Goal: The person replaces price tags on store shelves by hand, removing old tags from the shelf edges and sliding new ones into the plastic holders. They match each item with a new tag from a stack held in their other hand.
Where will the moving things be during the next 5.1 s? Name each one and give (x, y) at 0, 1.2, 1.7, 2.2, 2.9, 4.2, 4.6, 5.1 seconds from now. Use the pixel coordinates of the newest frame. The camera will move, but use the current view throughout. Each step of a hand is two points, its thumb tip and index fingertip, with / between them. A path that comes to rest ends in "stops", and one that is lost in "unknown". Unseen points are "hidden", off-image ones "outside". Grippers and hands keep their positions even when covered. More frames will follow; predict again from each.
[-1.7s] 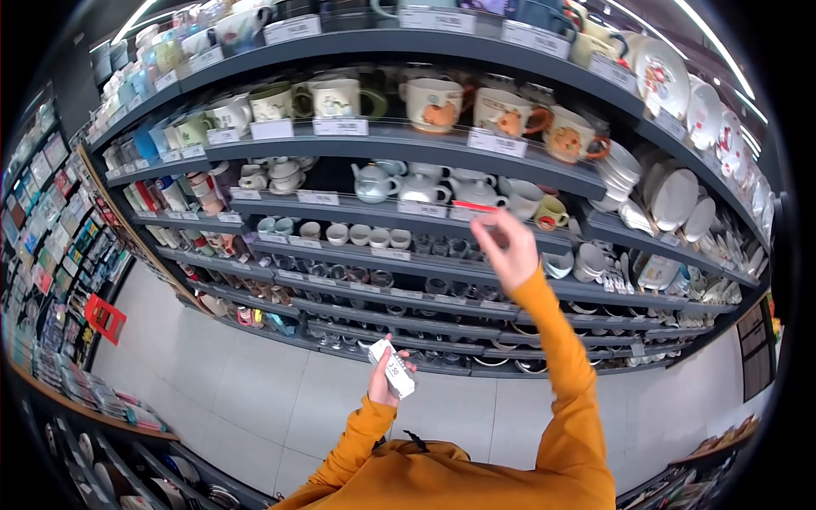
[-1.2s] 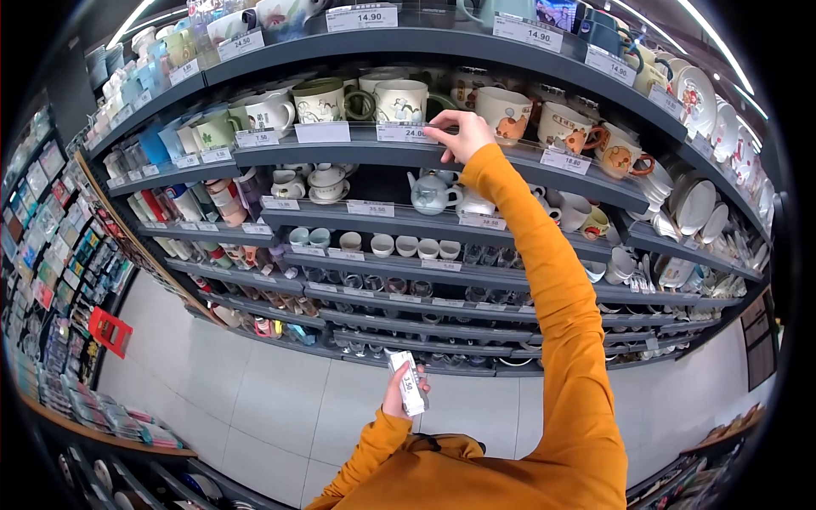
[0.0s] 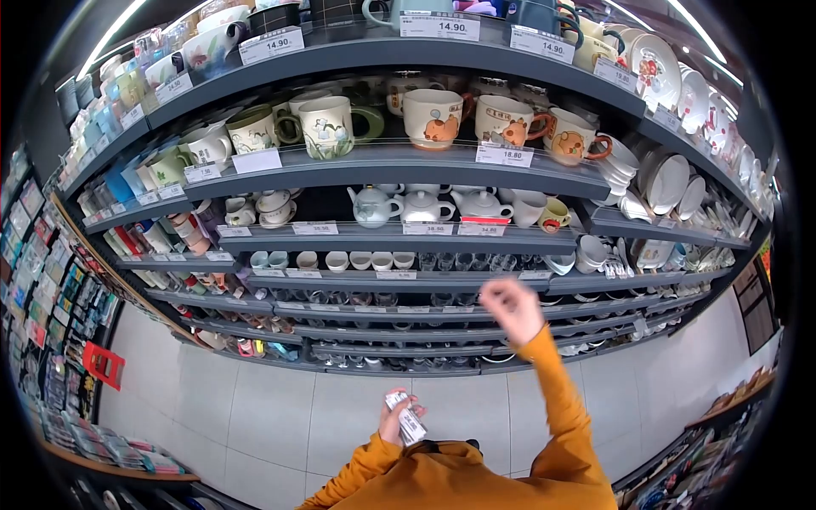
stack of price tags: (407, 419) (400, 393) (394, 397) (349, 391) (330, 394) (360, 397) (298, 402) (263, 434)
16.80 price tag: (504, 156) (387, 382) hidden hidden hidden hidden hidden hidden
white price tag: (427, 229) (427, 229) (423, 228) (388, 293) hidden hidden hidden hidden
6.50 price tag: (395, 274) (395, 274) (395, 274) (395, 274) (394, 275) (370, 401) (313, 410) hidden
white price tag: (302, 273) (302, 273) (302, 273) (302, 273) (302, 273) (302, 273) (302, 273) (286, 266)
left hand: (407, 401)/(401, 388) (397, 376)/(387, 362) (401, 387)/(404, 377) (345, 375)/(365, 375) (322, 379)/(335, 370) (357, 384)/(360, 380) (298, 391)/(291, 375) (266, 426)/(284, 431)
right hand: (486, 301)/(488, 294) (419, 391)/(419, 389) (442, 229)/(447, 220) (406, 302)/(406, 298) (409, 278)/(413, 271) (386, 382)/(386, 380) (311, 276)/(316, 262) (289, 279)/(293, 276)

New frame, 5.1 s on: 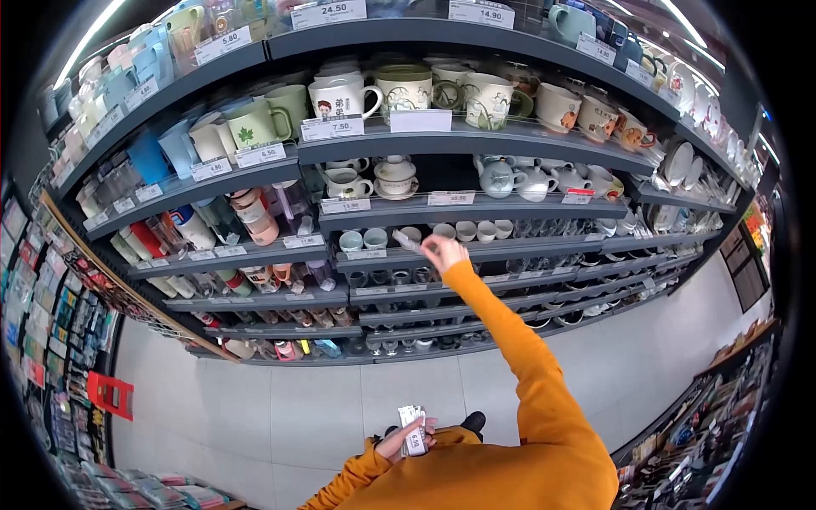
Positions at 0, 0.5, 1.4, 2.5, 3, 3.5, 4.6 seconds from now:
stack of price tags: (413, 431) (363, 375) (368, 437) (280, 381) (236, 363) (217, 307) (151, 328)
6.50 price tag: (260, 156) (260, 156) (260, 156) (276, 382) (224, 355) (214, 304) (144, 329)
white price tag: (229, 251) (229, 251) (229, 251) (229, 251) (226, 250) (240, 302) hidden
left hand: (419, 421)/(434, 420) (356, 361)/(374, 352) (373, 425)/(381, 413) (271, 368)/(276, 360) (226, 351)/(238, 347) (205, 297)/(221, 285) (149, 315)/(156, 310)
right hand: (424, 253)/(427, 249) (384, 373)/(378, 369) (287, 219)/(294, 203) (286, 374)/(292, 378) (230, 246)/(232, 240) (239, 291)/(239, 291) (110, 209)/(117, 199)

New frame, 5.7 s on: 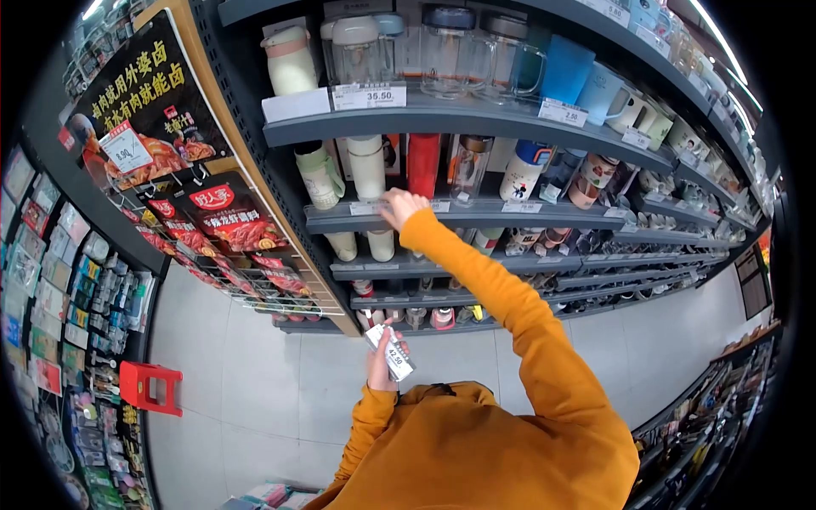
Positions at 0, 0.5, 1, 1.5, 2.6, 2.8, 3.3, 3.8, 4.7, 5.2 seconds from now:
stack of price tags: (390, 352) (365, 345) (349, 373) (359, 350) (423, 331) (443, 326) (454, 326) (547, 324) (597, 349) (595, 325)
42.50 price tag: (396, 358) (372, 349) (358, 379) (363, 355) hidden hidden hidden hidden hidden hidden
white price tag: (369, 208) (377, 332) hidden hidden hidden hidden hidden hidden hidden hidden
white price tag: (381, 266) (381, 266) (346, 266) (366, 319) hidden hidden hidden hidden hidden hidden
white price tag: (452, 263) (452, 263) (452, 263) (452, 263) (424, 340) (441, 338) hidden hidden hidden hidden
white price tag: (520, 207) (520, 207) (520, 207) (520, 207) (520, 207) (520, 207) (517, 207) (543, 318) hidden hidden
white price tag: (552, 260) (552, 260) (552, 260) (552, 260) (552, 260) (552, 260) (552, 260) (552, 260) (555, 257) (595, 333)
left hand: (386, 331)/(390, 320) (344, 329)/(366, 319) (330, 359)/(338, 351) (339, 333)/(348, 328) (419, 308)/(429, 310) (438, 303)/(452, 305) (447, 301)/(459, 312) (536, 303)/(541, 305) (598, 335)/(598, 339) (598, 311)/(596, 314)
right hand: (383, 210)/(386, 200) (384, 329)/(380, 324) (354, 270)/(356, 261) (382, 322)/(383, 324) (445, 327)/(442, 328) (464, 326)/(460, 327) (540, 205)/(541, 204) (569, 320)/(569, 326) (565, 257)/(565, 255) (604, 334)/(598, 340)

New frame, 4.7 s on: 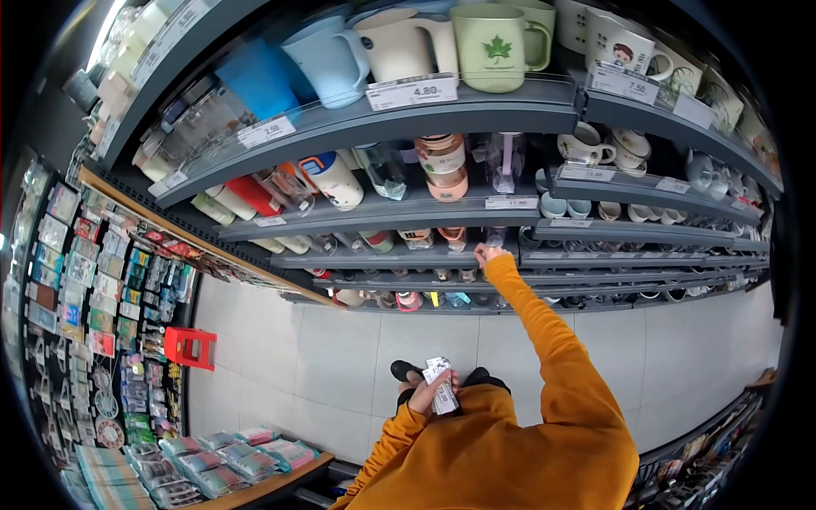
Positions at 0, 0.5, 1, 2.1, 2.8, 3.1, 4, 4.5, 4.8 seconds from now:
stack of price tags: (441, 386) (457, 355) (489, 356) (506, 348) (525, 348) (529, 334) (540, 326) (575, 368) (567, 357)
white price tag: (462, 255) (465, 367) hidden hidden hidden hidden hidden hidden hidden
7.50 price tag: (624, 84) (624, 84) (624, 84) (624, 84) (618, 86) (620, 84) (621, 71) (625, 61) (625, 204)
left hand: (447, 371)/(455, 374) (462, 339)/(473, 340) (498, 341)/(504, 341) (516, 330)/(522, 331) (540, 340)/(549, 338) (545, 324)/(554, 323) (552, 314)/(560, 310) (586, 353)/(587, 341) (571, 338)/(576, 335)
right hand: (476, 255)/(480, 253) (475, 370)/(468, 375) (583, 231)/(585, 224) (596, 299)/(592, 292) (642, 79)/(644, 82) (645, 73)/(648, 77) (650, 64)/(648, 68) (666, 66)/(655, 64) (665, 223)/(658, 218)

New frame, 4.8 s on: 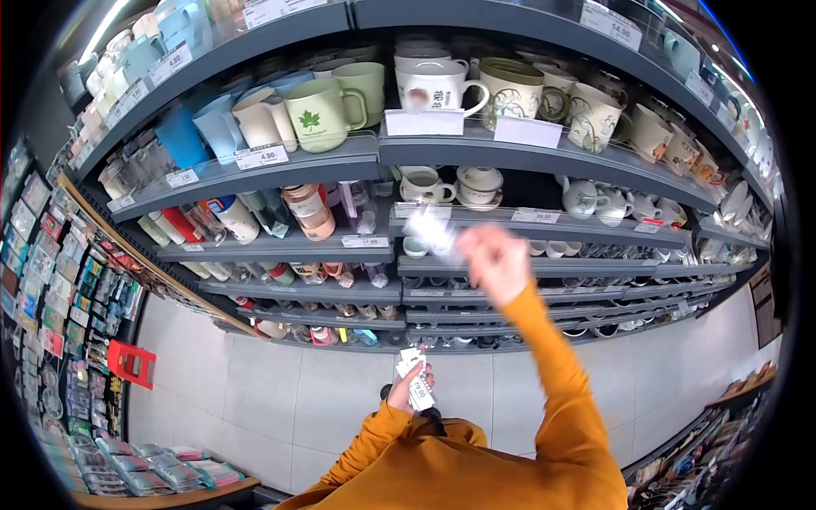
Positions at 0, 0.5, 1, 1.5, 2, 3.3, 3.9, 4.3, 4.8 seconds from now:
stack of price tags: (416, 380) (441, 389) (458, 432) (432, 408) (396, 421) (630, 425) (671, 359) (665, 337) (689, 334)
7.50 price tag: (433, 233) (439, 397) hidden hidden hidden hidden hidden hidden hidden
39.80 price tag: (535, 215) (535, 215) (530, 212) (447, 386) hidden hidden hidden hidden hidden
left hand: (417, 362)/(427, 361) (452, 375)/(452, 363) (473, 426)/(481, 431) (436, 391)/(449, 395) (398, 407)/(407, 400) (640, 412)/(637, 405) (681, 349)/(679, 342) (670, 319)/(669, 323) (691, 320)/(689, 321)
right hand: (464, 245)/(462, 242) (521, 314)/(519, 313) (548, 215)/(551, 210) (459, 398)/(461, 391) (403, 427)/(409, 421) (627, 436)/(616, 453) (669, 373)/(660, 384) (741, 247)/(743, 240) (737, 226)/(737, 223)

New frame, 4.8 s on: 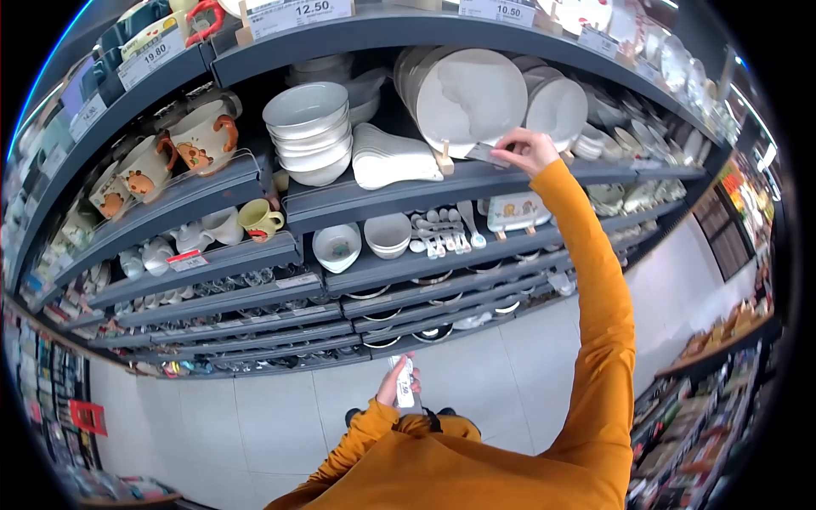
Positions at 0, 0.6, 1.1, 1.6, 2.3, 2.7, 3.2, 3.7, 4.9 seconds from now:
stack of price tags: (403, 381) (422, 392) (337, 386) (299, 377) (490, 358) (553, 340) (580, 314) (594, 260) (647, 252)
13.50 price tag: (488, 154) (427, 397) (345, 390) (306, 382) hidden hidden hidden hidden hidden
white price tag: hidden hidden hidden hidden hidden (592, 227) (582, 222) (605, 250) hidden
white price tag: hidden hidden hidden hidden hidden (650, 165) (650, 165) (650, 165) (664, 241)
left hand: (402, 359)/(414, 357) (420, 372)/(414, 356) (327, 366)/(331, 354) (290, 358)/(306, 360) (489, 337)/(494, 331) (558, 320)/(549, 309) (589, 299)/(587, 300) (597, 247)/(588, 244) (645, 240)/(639, 239)
right hand: (496, 155)/(501, 149) (426, 390)/(432, 391) (332, 299)/(333, 287) (299, 274)/(304, 269) (494, 361)/(489, 359) (583, 327)/(572, 340) (581, 228)/(581, 221) (603, 257)/(600, 260) (661, 222)/(656, 223)

